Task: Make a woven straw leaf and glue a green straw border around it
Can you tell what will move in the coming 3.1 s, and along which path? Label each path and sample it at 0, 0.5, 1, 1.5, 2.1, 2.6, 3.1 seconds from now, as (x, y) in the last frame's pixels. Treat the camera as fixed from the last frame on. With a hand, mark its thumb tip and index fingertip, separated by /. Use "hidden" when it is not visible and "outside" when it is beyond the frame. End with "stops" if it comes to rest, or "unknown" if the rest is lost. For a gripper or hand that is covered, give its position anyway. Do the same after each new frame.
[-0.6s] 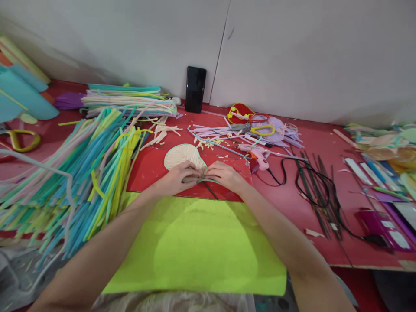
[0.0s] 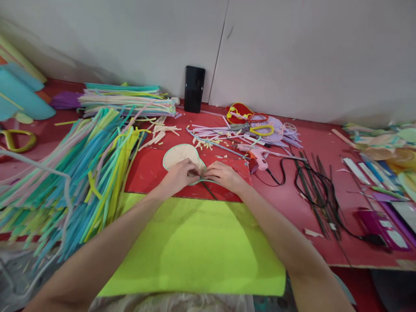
left hand: (198, 176)/(199, 176) (196, 177)/(199, 175) (198, 177)/(199, 175) (197, 177)/(199, 175) (195, 164)/(197, 168) (191, 104)/(183, 86) (195, 111)/(183, 100)

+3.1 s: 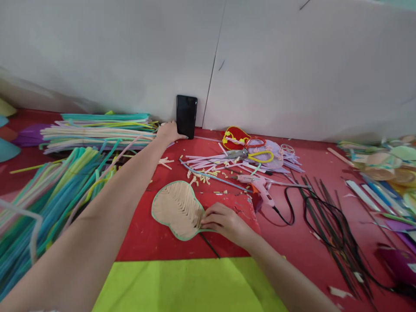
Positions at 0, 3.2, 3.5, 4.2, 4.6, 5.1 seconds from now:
woven cream straw leaf with green border: (178, 209) (170, 209) (173, 211) (175, 211) (182, 216) (179, 213)
left hand: (187, 138)/(175, 126) outside/(230, 302) (189, 229)/(198, 225) (191, 229)/(197, 225) (172, 212)/(177, 204) (155, 195)/(155, 196)
right hand: (204, 227)/(199, 226) (201, 231)/(200, 228) (201, 232)/(199, 229) (201, 233)/(199, 229) (210, 240)/(211, 230) (209, 237)/(210, 234)

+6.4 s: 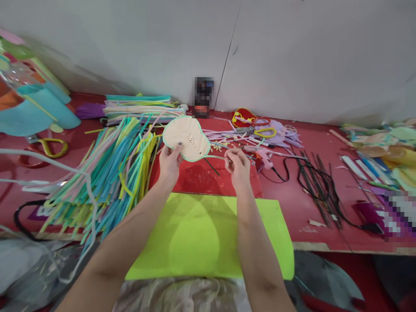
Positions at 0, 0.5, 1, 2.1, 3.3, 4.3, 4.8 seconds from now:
woven cream straw leaf with green border: (186, 139) (181, 134) (189, 136) (185, 135) (197, 121) (197, 124) (194, 122)
left hand: (183, 145)/(178, 139) (177, 142)/(173, 138) (183, 144)/(180, 137) (191, 150)/(183, 136) (202, 146)/(198, 138) stops
right hand: (229, 152)/(227, 153) (225, 153)/(219, 153) (214, 155)/(214, 157) (210, 159)/(214, 158) (215, 155)/(218, 155) stops

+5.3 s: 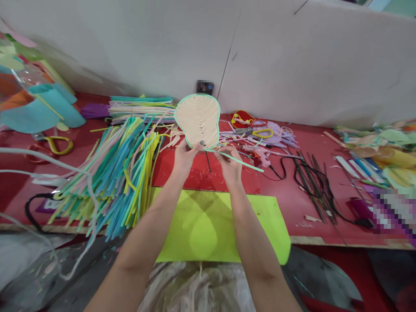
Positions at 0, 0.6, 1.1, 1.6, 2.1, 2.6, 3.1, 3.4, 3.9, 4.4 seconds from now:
woven cream straw leaf with green border: (198, 120) (205, 124) (208, 124) (210, 123) (203, 119) (199, 117) (204, 116) (216, 113) (218, 113) (205, 113)
left hand: (203, 143)/(198, 138) (207, 145)/(202, 139) (211, 147)/(206, 140) (212, 147)/(207, 140) (206, 143)/(201, 137) (205, 144)/(199, 138) (207, 145)/(199, 138) (196, 144)/(184, 140) (214, 150)/(209, 144) (209, 146)/(203, 141)
right hand: (216, 152)/(220, 152) (217, 152)/(221, 151) (219, 151)/(221, 150) (216, 152)/(216, 150) (209, 155)/(206, 151) (206, 155)/(202, 150) (210, 153)/(205, 150) (216, 151)/(211, 148) (219, 150)/(213, 148) (213, 151)/(207, 154)

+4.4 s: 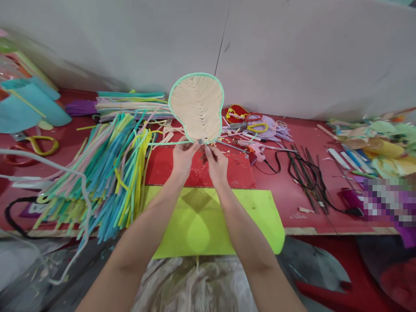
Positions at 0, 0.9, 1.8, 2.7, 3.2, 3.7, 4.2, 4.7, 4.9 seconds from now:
woven cream straw leaf with green border: (197, 107) (207, 115) (206, 110) (202, 149) stops
left hand: (202, 141)/(196, 137) (203, 143)/(198, 140) (202, 143)/(197, 138) (195, 164)/(192, 163) (192, 164)/(187, 154) (191, 165)/(196, 164) stops
right hand: (207, 147)/(200, 150) (213, 146)/(214, 143) (213, 145)/(213, 148) (202, 170)/(200, 168) (201, 171)/(197, 170) stops

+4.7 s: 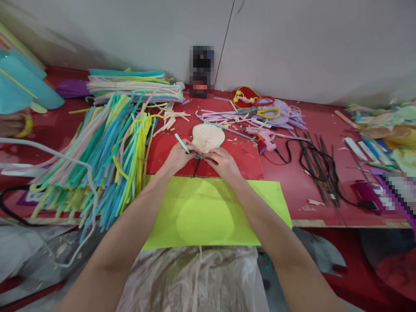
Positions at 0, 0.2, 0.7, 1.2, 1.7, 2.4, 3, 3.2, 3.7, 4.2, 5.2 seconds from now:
left hand: (195, 154)/(201, 154) (195, 154)/(201, 154) (195, 154)/(201, 154) (195, 154)/(200, 155) (194, 154)/(201, 154) (194, 154)/(201, 154) (194, 150)/(197, 141) (171, 131)/(158, 116) (199, 155)/(202, 153) stops

